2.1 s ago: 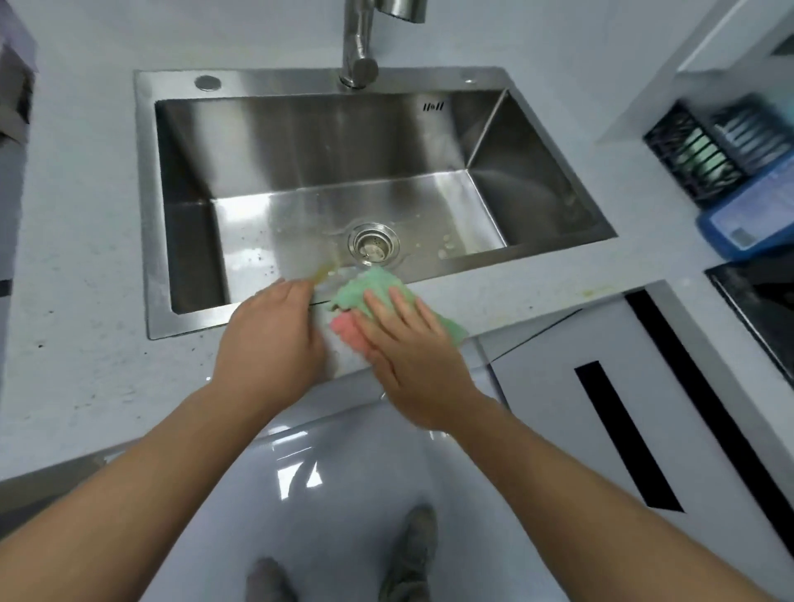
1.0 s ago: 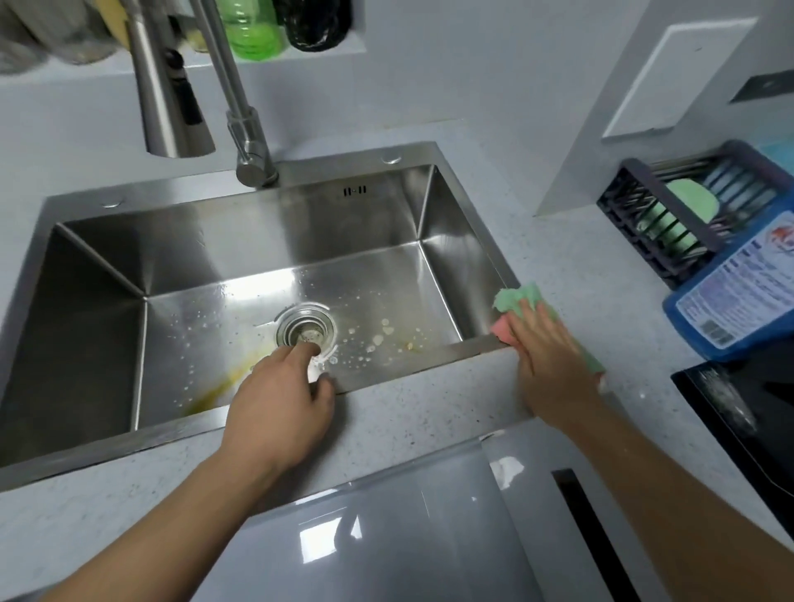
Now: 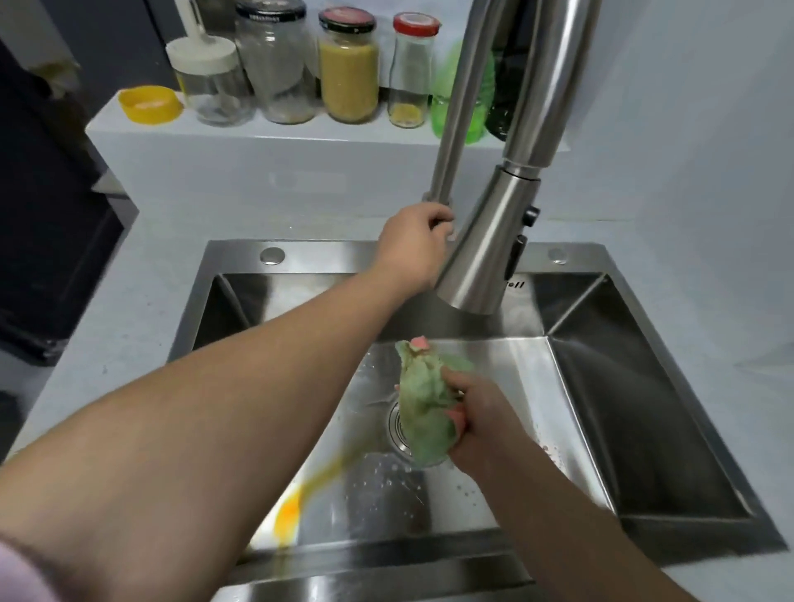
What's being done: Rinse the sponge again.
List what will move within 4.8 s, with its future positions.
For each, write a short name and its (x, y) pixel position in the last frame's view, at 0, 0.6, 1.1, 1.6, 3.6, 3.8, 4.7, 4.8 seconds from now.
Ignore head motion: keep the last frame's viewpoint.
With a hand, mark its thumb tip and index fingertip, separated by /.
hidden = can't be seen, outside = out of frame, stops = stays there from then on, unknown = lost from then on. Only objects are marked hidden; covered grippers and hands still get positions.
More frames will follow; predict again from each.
green and pink sponge cloth: (428, 401) (405, 444) (397, 394) (396, 429) (402, 397) (411, 424) hidden hidden
steel faucet lever handle: (437, 227) (428, 258) stops
left hand: (450, 219)/(451, 223) (413, 316)/(389, 304) (391, 394)/(409, 383) (387, 412)/(382, 405) (403, 399)/(429, 405) (393, 416)/(403, 420) unknown
right hand: (433, 376)/(411, 370) (407, 412)/(391, 400) (388, 404)/(381, 403) (402, 381)/(394, 409) (396, 396)/(389, 405) (423, 382)/(408, 393) (384, 393)/(377, 416) (378, 399)/(368, 418)

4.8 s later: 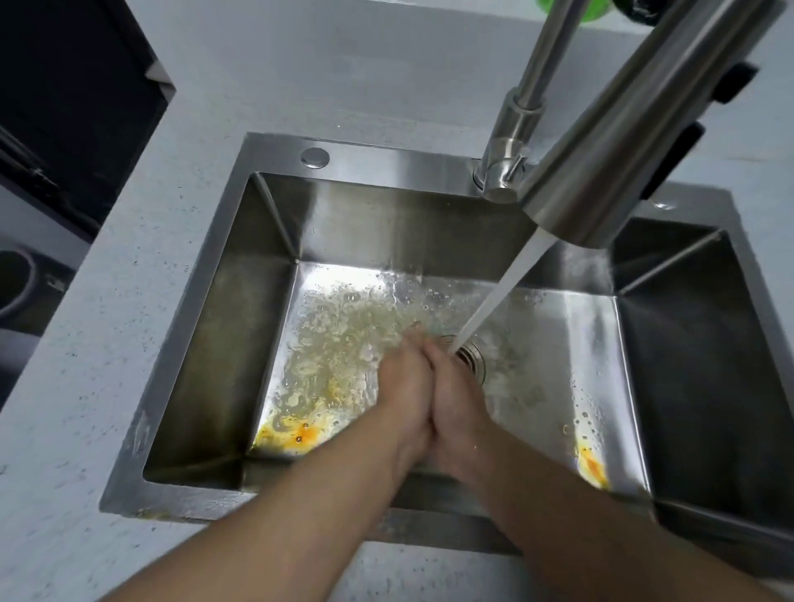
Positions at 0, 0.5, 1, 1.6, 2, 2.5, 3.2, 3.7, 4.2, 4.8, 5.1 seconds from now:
green and pink sponge cloth: hidden hidden hidden (435, 353) (461, 334) (434, 383) (454, 386) (469, 389) (480, 374) (498, 387) (509, 394)
right hand: (416, 336)/(403, 355) (425, 340)/(404, 353) (418, 328)/(413, 328) (429, 319)/(411, 334) (450, 323)/(427, 323) (411, 347)/(404, 347) unknown

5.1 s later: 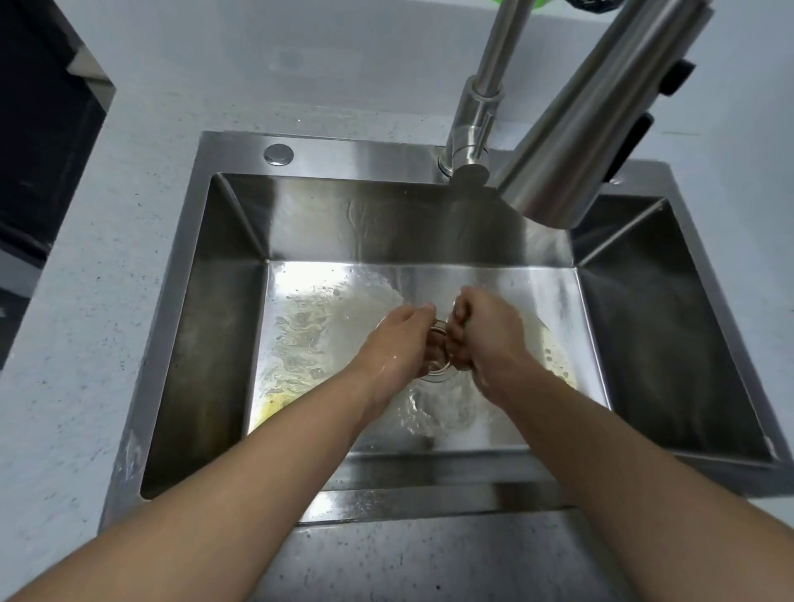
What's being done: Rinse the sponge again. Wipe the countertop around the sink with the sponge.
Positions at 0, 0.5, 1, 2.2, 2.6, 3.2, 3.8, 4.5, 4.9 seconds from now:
green and pink sponge cloth: (492, 367) (512, 377) (679, 470) outside outside (781, 457) (704, 514) outside (568, 538)
left hand: (430, 305)/(445, 325) (506, 371)/(492, 374) (654, 419)/(640, 454) outside/(757, 555) (664, 492)/(631, 483) (622, 508)/(602, 492) (458, 522)/(439, 500) (461, 513)/(444, 504) (436, 511)/(437, 484)
right hand: (457, 305)/(453, 322) (512, 358)/(522, 359) (715, 435)/(712, 402) outside/(792, 457) outside (756, 477)/(758, 410) (686, 550)/(665, 472) (782, 526)/outside outside/(528, 511)

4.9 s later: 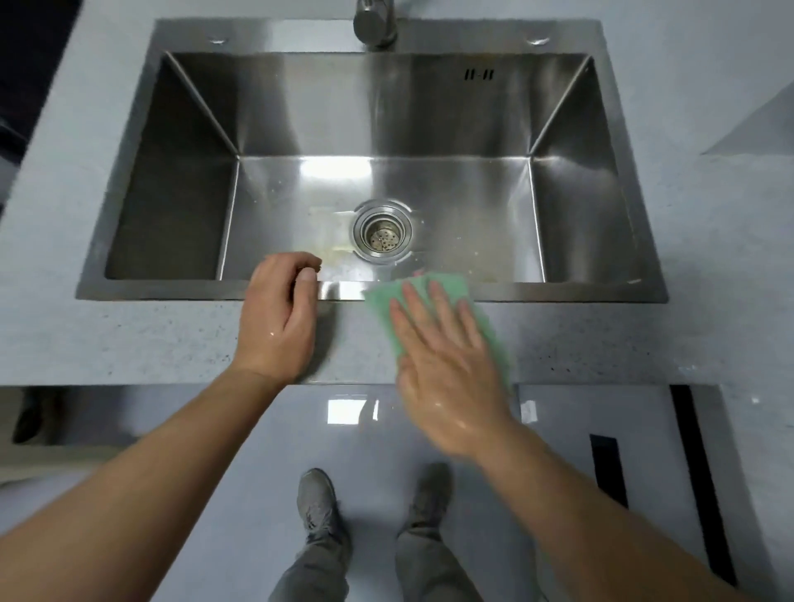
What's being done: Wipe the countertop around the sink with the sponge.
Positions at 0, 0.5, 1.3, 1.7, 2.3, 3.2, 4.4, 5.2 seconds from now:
green and pink sponge cloth: (432, 320) (223, 324) (311, 297) (75, 281) (23, 266) (63, 171) (110, 14) (320, 17)
left hand: (304, 268)/(320, 267) (142, 276)/(156, 287) (3, 219)/(16, 211) outside outside/(15, 173) outside/(24, 129) (62, 53)/(67, 43) (109, 81)/(93, 37)
right hand: (409, 360)/(405, 304) (169, 362)/(177, 298) (277, 310)/(305, 269) (53, 329)/(46, 278) outside (23, 214)/(34, 174) (79, 37)/(87, 12) (293, 27)/outside

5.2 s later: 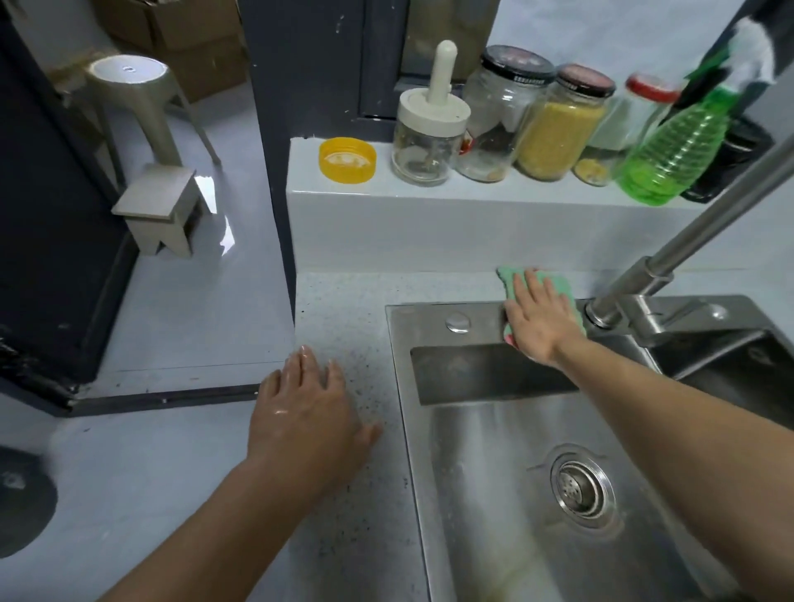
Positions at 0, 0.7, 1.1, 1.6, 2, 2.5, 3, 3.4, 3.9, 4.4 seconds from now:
green and pink sponge cloth: (538, 300) (533, 301) (527, 307) (513, 316) (726, 425) (616, 297) (705, 294) (661, 295) (694, 302) (732, 288)
left hand: (379, 413)/(332, 347) (443, 414)/(403, 373) (446, 408)/(397, 363) (452, 407)/(404, 356) (589, 424)/(547, 372) (711, 388)/(670, 341) (694, 363)/(664, 315) (694, 355)/(670, 328) (689, 340)/(667, 320) (717, 344)/(686, 320)
right hand: (509, 308)/(522, 273) (506, 310)/(517, 275) (504, 324)/(504, 284) (519, 342)/(494, 303) (739, 390)/(701, 395) (632, 294)/(605, 274) (716, 307)/(684, 274) (669, 311)/(644, 278) (695, 322)/(676, 287) (719, 297)/(712, 271)

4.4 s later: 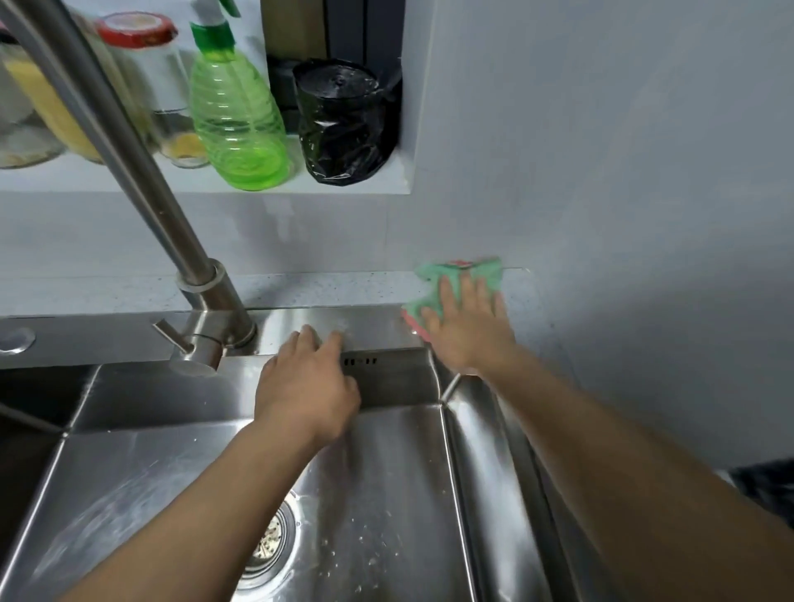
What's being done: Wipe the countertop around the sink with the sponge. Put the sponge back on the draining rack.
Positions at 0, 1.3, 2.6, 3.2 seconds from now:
green and pink sponge cloth: (455, 295) (602, 584) hidden outside
left hand: (345, 373)/(340, 340) outside/(435, 563) unknown
right hand: (424, 308)/(445, 274) outside/(613, 559) unknown

